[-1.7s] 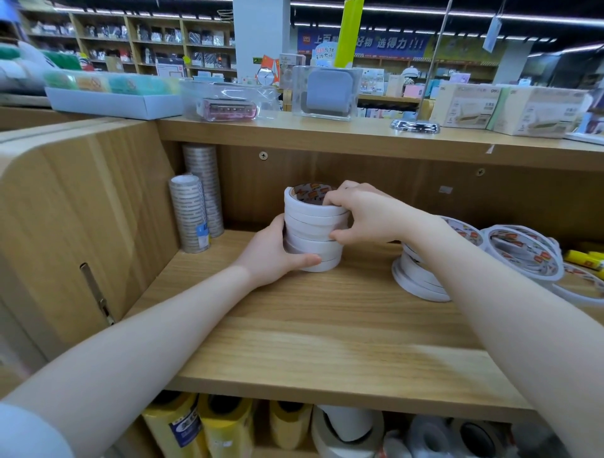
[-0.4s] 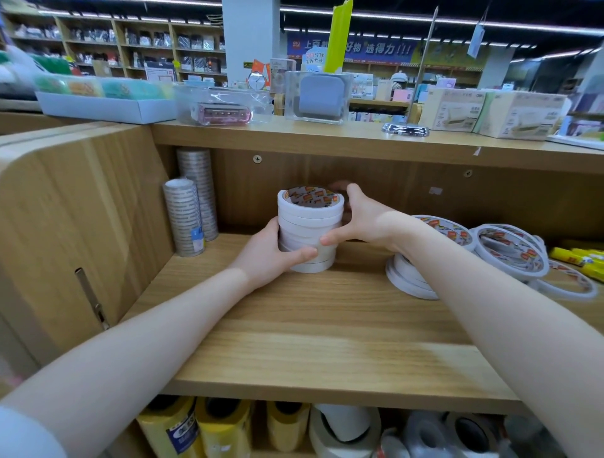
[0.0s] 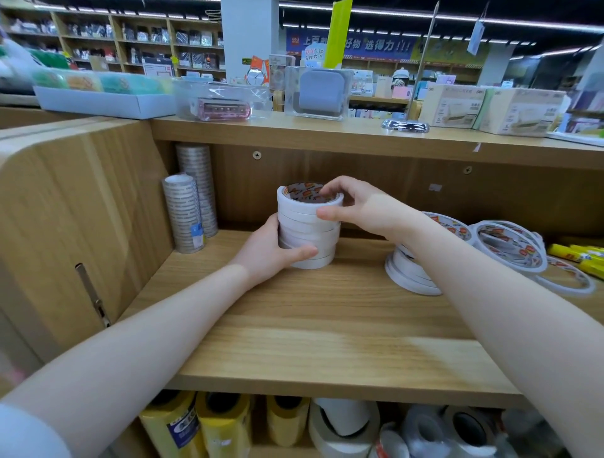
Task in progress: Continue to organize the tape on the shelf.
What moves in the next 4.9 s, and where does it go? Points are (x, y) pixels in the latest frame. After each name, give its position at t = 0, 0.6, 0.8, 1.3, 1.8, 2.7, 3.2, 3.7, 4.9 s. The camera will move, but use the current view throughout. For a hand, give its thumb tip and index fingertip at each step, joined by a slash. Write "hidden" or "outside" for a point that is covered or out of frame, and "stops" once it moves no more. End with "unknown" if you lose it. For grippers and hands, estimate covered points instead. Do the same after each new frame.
stack of narrow white tape rolls: (422, 261) (422, 261) (422, 261) (422, 261) (500, 267) (531, 264) (492, 253) (484, 255) (488, 240)
left hand: (318, 249)/(296, 210) (306, 261)/(283, 219) (307, 255)/(284, 217) (330, 242)/(319, 235) (448, 282)/(409, 226) (442, 294)/(403, 234) (428, 286)/(393, 233) (413, 284)/(384, 240) (399, 253)/(367, 210)
right hand: (314, 210)/(316, 190) (314, 244)/(317, 218) (313, 240)/(319, 219) (374, 203)/(368, 192) (438, 264)/(431, 248) (440, 270)/(466, 256) (426, 275)/(419, 254) (440, 262)/(422, 236) (402, 255)/(389, 224)

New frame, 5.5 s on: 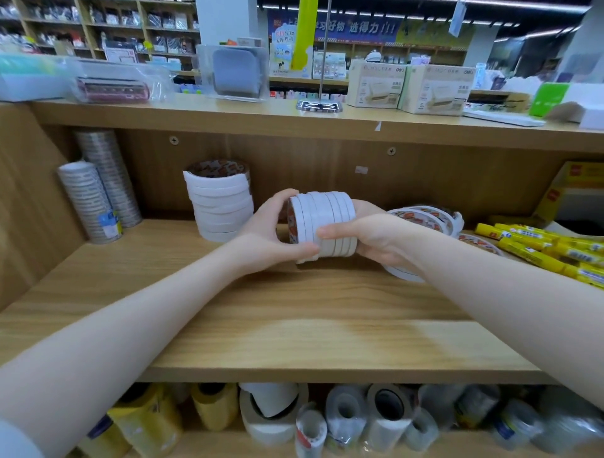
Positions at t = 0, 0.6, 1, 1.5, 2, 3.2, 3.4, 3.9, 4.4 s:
stack of narrow white tape rolls: (323, 225) (321, 220) (315, 237) (319, 223) (304, 203) (304, 241) (306, 237) (313, 229) (311, 217)
wide white tape roll: hidden hidden hidden (311, 237) (242, 186) (216, 168) stops
left hand: (319, 244)/(302, 189) (334, 256)/(314, 190) (323, 265)/(296, 217) (321, 252)/(299, 210) (263, 204)/(215, 152) (264, 223)/(224, 181) (298, 248)/(265, 201) (327, 263)/(293, 219) (316, 246)/(291, 209)
right hand: (315, 236)/(308, 208) (310, 237)/(310, 210) (300, 255)/(313, 237) (328, 223)/(337, 215) (310, 223)/(316, 215) (305, 263)/(317, 250) (306, 258)/(317, 245) (324, 246)/(317, 235) (331, 239)/(330, 188)

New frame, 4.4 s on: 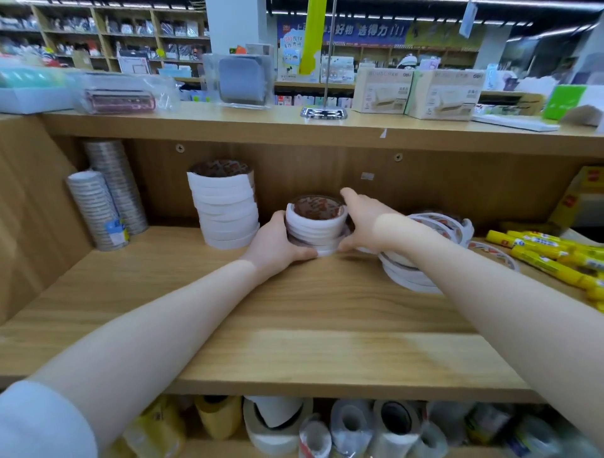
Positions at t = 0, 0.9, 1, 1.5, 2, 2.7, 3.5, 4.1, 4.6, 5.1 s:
stack of narrow white tape rolls: (316, 225) (305, 220) (306, 219) (309, 220) (305, 221) (316, 225) stops
bunch of white tape rolls: (425, 253) (425, 253) (425, 253) (425, 253) (425, 253) (419, 255) (429, 271) (428, 272) (396, 276) (357, 279)
narrow white tape rolls: hidden hidden hidden hidden hidden hidden (357, 289) (338, 278) (339, 295) (329, 297)
left hand: (321, 254)/(296, 216) (307, 245)/(287, 213) (307, 245)/(287, 213) (313, 246)/(288, 218) (319, 245)/(292, 221) (366, 278)/(368, 267) (371, 310)/(360, 300) (334, 301)/(336, 291) (311, 314)/(325, 314) (331, 316)/(299, 227)
right hand: (336, 247)/(335, 195) (323, 242)/(328, 220) (322, 241)/(328, 223) (325, 241)/(320, 187) (321, 232)/(326, 229) (403, 254)/(409, 258) (404, 251)/(395, 242) (401, 264)/(397, 258) (401, 290)/(385, 276) (367, 283)/(360, 280)

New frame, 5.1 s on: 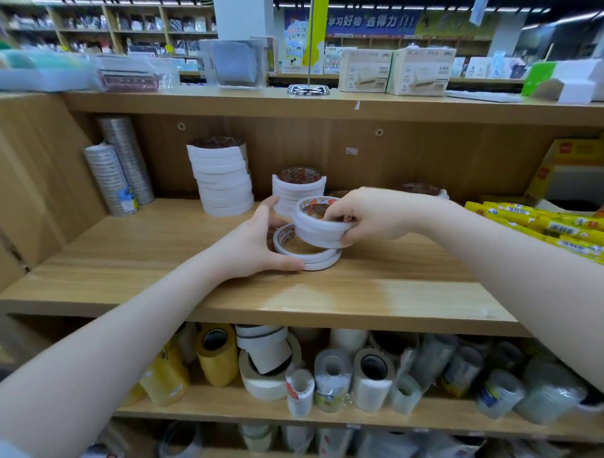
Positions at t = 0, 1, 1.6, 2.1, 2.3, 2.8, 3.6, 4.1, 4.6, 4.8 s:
bunch of white tape rolls: (322, 222) (303, 228) (308, 227) (312, 223) stops
left hand: (308, 264)/(283, 191) (310, 256)/(288, 201) (308, 254)/(285, 219) (319, 232)/(284, 197) (320, 226)/(295, 200) (318, 230)/(288, 198) (324, 244)/(302, 205) (328, 261)/(305, 208) (325, 261)/(300, 207) (323, 255)/(305, 205)
right hand: (341, 237)/(334, 235) (312, 245)/(296, 182) (312, 241)/(282, 197) (320, 206)/(330, 213) (324, 204)/(331, 211) (336, 242)/(318, 196) (338, 252)/(318, 192) (336, 254)/(319, 185) (332, 257)/(311, 213) (335, 255)/(317, 211)

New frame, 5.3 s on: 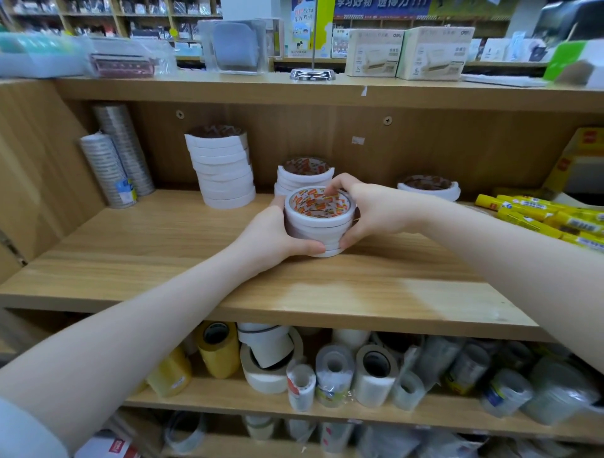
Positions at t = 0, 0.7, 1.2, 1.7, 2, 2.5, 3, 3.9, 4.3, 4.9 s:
bunch of white tape rolls: (319, 218) (319, 217) (320, 218) (322, 218) (315, 214) (307, 150) (299, 145) stops
narrow white tape rolls: (321, 249) (321, 249) (321, 249) (322, 250) (316, 246) (307, 169) (299, 163) stops
left hand: (328, 249)/(305, 200) (328, 234)/(306, 192) (329, 255)/(305, 193) (327, 250)/(305, 198) (325, 252)/(298, 203) (317, 171)/(288, 146) (290, 205)/(273, 177) (307, 200)/(281, 173) (316, 185)/(290, 163) (313, 179)/(291, 161)
right hand: (337, 249)/(324, 194) (328, 230)/(321, 211) (337, 238)/(326, 203) (339, 258)/(340, 190) (331, 248)/(330, 185) (320, 173)/(332, 155) (303, 175)/(315, 125) (296, 167)/(329, 136) (304, 155)/(325, 148) (304, 144)/(321, 130)

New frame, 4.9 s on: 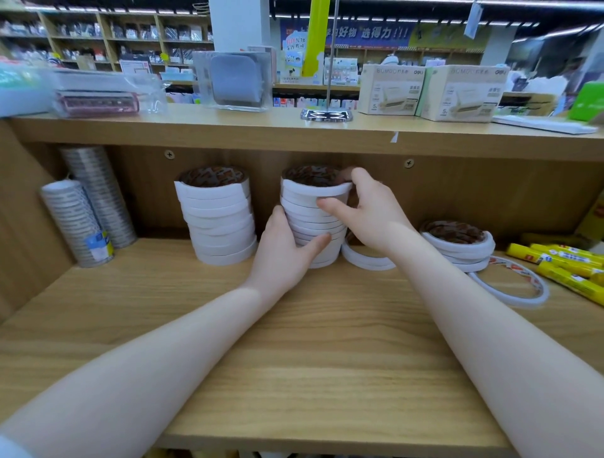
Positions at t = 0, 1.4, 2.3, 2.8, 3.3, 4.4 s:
single white tape roll: (368, 254) (368, 254) (371, 253) (374, 182) (316, 169) (304, 167)
left hand: (328, 231)/(300, 208) (324, 258)/(291, 224) (311, 268)/(277, 229) (306, 261)/(289, 230) (300, 258)/(288, 231) (296, 255)/(284, 237)
right hand: (319, 194)/(336, 175) (321, 234)/(339, 202) (366, 239)/(362, 231) (379, 190)/(376, 183) (335, 180)/(331, 161) (329, 181)/(319, 164)

